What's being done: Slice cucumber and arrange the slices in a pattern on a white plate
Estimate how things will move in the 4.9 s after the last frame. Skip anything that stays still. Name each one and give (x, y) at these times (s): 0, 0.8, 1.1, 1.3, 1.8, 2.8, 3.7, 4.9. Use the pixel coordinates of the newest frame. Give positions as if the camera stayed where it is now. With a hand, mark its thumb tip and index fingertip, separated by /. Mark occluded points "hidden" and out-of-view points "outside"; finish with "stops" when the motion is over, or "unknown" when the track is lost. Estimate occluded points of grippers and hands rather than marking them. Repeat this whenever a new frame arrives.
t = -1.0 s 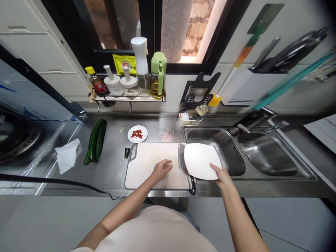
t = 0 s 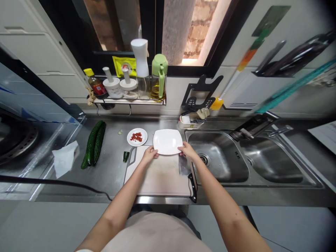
empty white square plate: (168, 142) (164, 136) stops
left hand: (160, 149)/(157, 148) (154, 144)/(154, 141) (153, 144)/(153, 142) (153, 144)/(153, 141) (154, 144)/(153, 141) (153, 143)/(151, 139) (154, 143)/(150, 138) (129, 155)/(123, 152)

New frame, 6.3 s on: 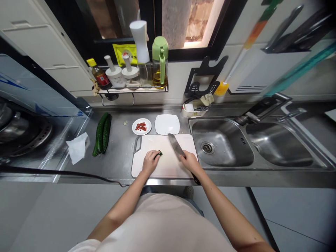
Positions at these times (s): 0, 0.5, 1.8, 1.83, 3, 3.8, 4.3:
black-handled cleaver: (178, 150) (162, 151) (164, 155) stops
right hand: (180, 155)/(181, 157) (170, 160)/(169, 158) (174, 166)/(171, 164) (174, 166)/(171, 164) (173, 164)/(170, 161) stops

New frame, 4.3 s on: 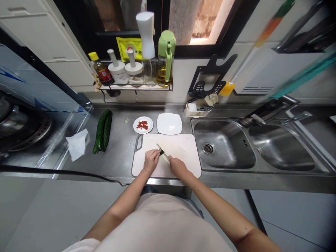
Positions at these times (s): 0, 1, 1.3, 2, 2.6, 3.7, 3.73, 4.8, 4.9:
right hand: (173, 163)/(169, 161) (171, 161)/(167, 158) (169, 159)/(166, 156) (174, 166)/(171, 163) (170, 161)/(167, 158) (169, 160)/(166, 156) (170, 160)/(166, 157) (176, 169)/(173, 166) (175, 167)/(171, 164)

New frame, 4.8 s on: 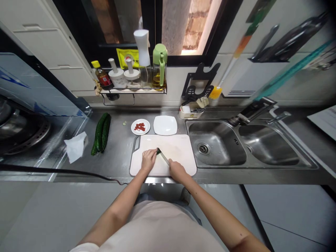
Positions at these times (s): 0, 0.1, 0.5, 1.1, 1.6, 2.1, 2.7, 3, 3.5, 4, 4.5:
black-handled cleaver: (164, 158) (163, 156) (159, 149) (165, 152) (167, 154) (167, 155) (168, 153) stops
thin round cucumber slice: hidden hidden hidden hidden (161, 149) (160, 149) (148, 144) (144, 141) (143, 138) stops
left hand: (156, 153)/(158, 150) (156, 153)/(158, 150) (155, 152)/(157, 150) (154, 153)/(155, 149) (152, 147)/(153, 144) (160, 150)/(160, 147) (147, 142)/(147, 142) (142, 141)/(142, 139) (143, 138)/(142, 137) (143, 140)/(144, 139) (144, 140)/(145, 138)
right hand: (173, 167)/(169, 164) (171, 165)/(168, 162) (167, 157)/(164, 155) (174, 161)/(171, 158) (175, 158)/(171, 154) (174, 156)/(170, 152) (178, 157)/(175, 153) stops

